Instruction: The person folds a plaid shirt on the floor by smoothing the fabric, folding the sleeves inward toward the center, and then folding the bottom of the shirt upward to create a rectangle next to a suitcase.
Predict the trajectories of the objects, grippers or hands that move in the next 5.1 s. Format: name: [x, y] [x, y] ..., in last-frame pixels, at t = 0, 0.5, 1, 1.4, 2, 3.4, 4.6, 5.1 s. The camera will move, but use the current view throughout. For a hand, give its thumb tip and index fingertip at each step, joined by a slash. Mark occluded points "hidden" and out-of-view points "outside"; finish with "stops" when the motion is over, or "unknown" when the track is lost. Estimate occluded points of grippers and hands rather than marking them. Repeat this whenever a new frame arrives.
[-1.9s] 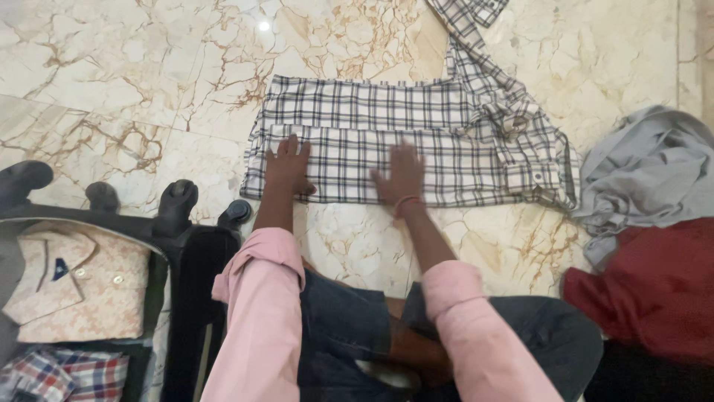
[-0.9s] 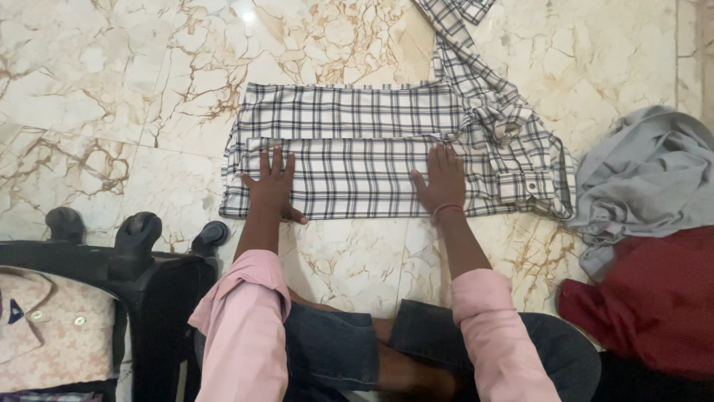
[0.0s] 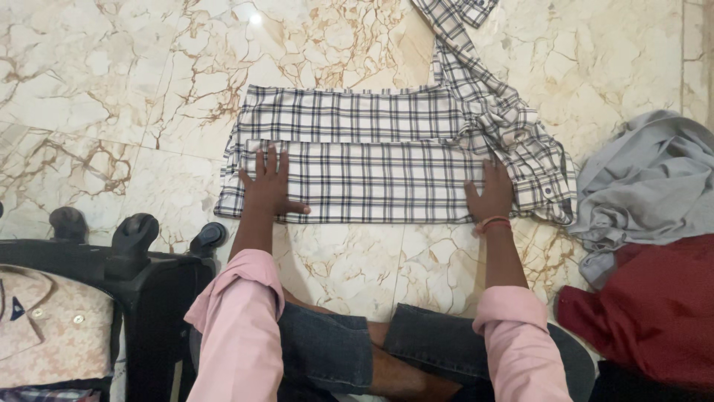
left hand: [309, 213]/[282, 150] [361, 207]/[347, 145] [424, 211]/[417, 164] [356, 182]/[328, 147] [309, 167]/[276, 144] [367, 173]/[349, 145] [315, 175]/[273, 153] [232, 142]/[195, 133]
right hand: [466, 182]/[488, 159] [436, 181]/[455, 158] [426, 183]/[445, 158] [426, 183]/[444, 159] [431, 182]/[446, 162] [432, 180]/[447, 161] [431, 188]/[458, 161] [475, 200]/[490, 184]

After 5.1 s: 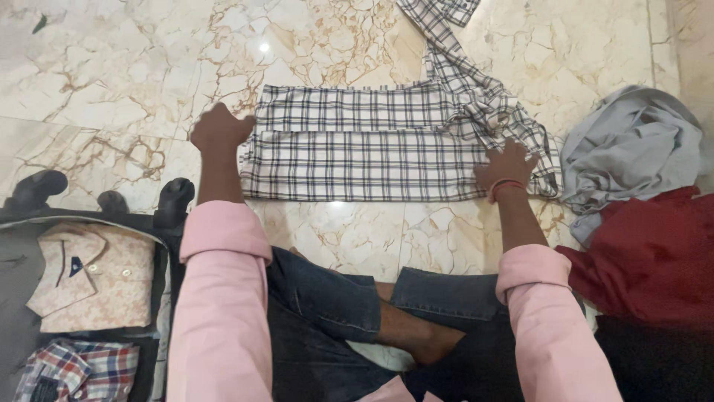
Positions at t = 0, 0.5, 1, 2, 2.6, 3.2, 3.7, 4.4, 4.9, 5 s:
left hand: [256, 120]/[225, 115] [339, 189]/[321, 163] [373, 241]/[372, 210] [374, 240]/[382, 210] [356, 183]/[364, 169] [318, 190]/[357, 156] [265, 178]/[319, 138] [290, 175]/[339, 152] [273, 167]/[327, 144] [271, 165]/[325, 143]
right hand: [474, 170]/[487, 155] [499, 155]/[508, 146] [423, 212]/[418, 198] [401, 255]/[389, 209] [417, 207]/[422, 188] [363, 203]/[368, 178] [407, 179]/[437, 164] [442, 161]/[448, 164] [444, 161]/[450, 154] [449, 162]/[456, 153]

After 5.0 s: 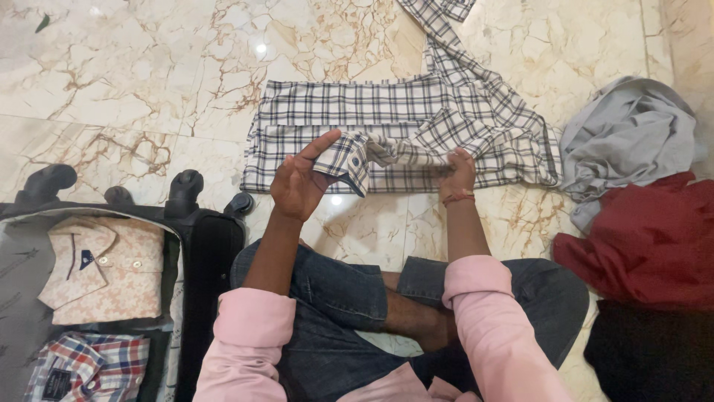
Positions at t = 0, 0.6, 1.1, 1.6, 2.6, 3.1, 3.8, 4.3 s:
left hand: [283, 154]/[334, 134] [267, 150]/[321, 126] [251, 147]/[295, 117] [230, 150]/[253, 115] [272, 148]/[258, 125] [298, 183]/[297, 157] [293, 183]/[292, 146] [299, 171]/[295, 132]
right hand: [451, 156]/[458, 148] [468, 161]/[471, 150] [467, 167]/[468, 155] [450, 174]/[448, 163] [411, 167]/[412, 152] [401, 170]/[397, 153] [418, 131]/[417, 127] [402, 142]/[408, 126]

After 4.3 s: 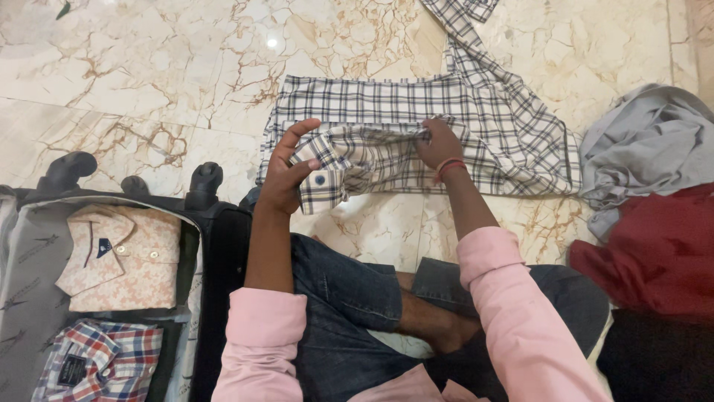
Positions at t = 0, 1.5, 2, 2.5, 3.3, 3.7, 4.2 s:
white and black plaid shirt: [426, 123] [429, 125] [429, 125] [430, 127] [420, 130] [413, 131] [412, 130]
left hand: [318, 167]/[314, 127] [294, 141]/[288, 128] [294, 141]/[290, 131] [286, 140]/[277, 128] [299, 140]/[284, 127] [311, 143]/[315, 138] [334, 141]/[300, 115]
right hand: [418, 140]/[424, 123] [442, 193]/[445, 184] [447, 190]/[446, 187] [458, 178]/[458, 177] [447, 193]/[450, 191] [451, 192]/[454, 188] [442, 202]/[446, 188]

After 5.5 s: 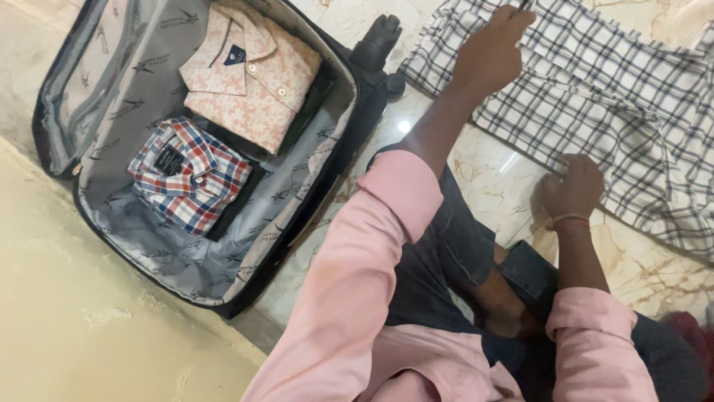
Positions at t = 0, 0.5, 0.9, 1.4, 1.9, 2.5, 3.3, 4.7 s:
white and black plaid shirt: [608, 106] [621, 112] [611, 119] [613, 125] [625, 128] [641, 122] [636, 122] [631, 123]
left hand: [510, 49]/[530, 15] [499, 52]/[518, 21] [484, 52]/[494, 21] [467, 47]/[475, 23] [460, 49]/[468, 25] [453, 47]/[462, 20] [453, 41]/[457, 13] [470, 124]/[481, 101]
right hand: [553, 175]/[561, 165] [552, 167]/[558, 169] [549, 181]/[553, 179] [577, 176]/[591, 169] [663, 194]/[700, 197] [681, 189]/outside [605, 160]/[643, 146] [575, 148]/[606, 131]

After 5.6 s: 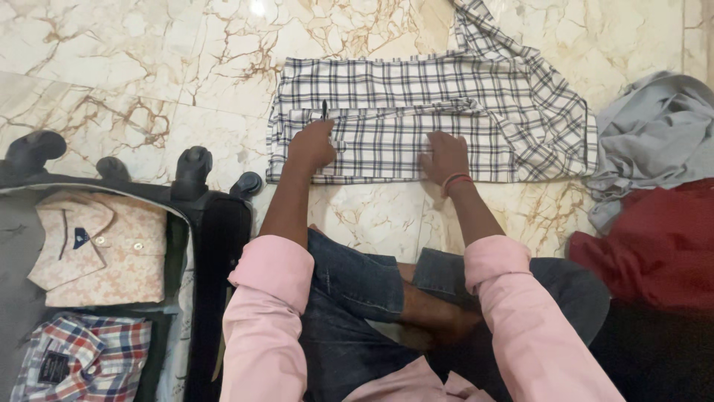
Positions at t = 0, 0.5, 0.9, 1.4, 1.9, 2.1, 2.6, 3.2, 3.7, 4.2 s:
left hand: [327, 148]/[333, 123] [361, 157]/[372, 112] [375, 176]/[389, 126] [371, 180]/[377, 135] [370, 183]/[376, 138] [371, 182]/[375, 138] [373, 175]/[376, 142] [372, 182]/[377, 147] [377, 175]/[374, 130] [375, 204]/[376, 152]
right hand: [420, 155]/[430, 134] [378, 136]/[375, 130] [394, 144]/[395, 127] [463, 130]/[468, 115] [512, 135]/[519, 123] [513, 134]/[521, 121] [480, 133]/[492, 117] [379, 151]/[385, 123] [370, 162]/[374, 131] [381, 163]/[387, 135]

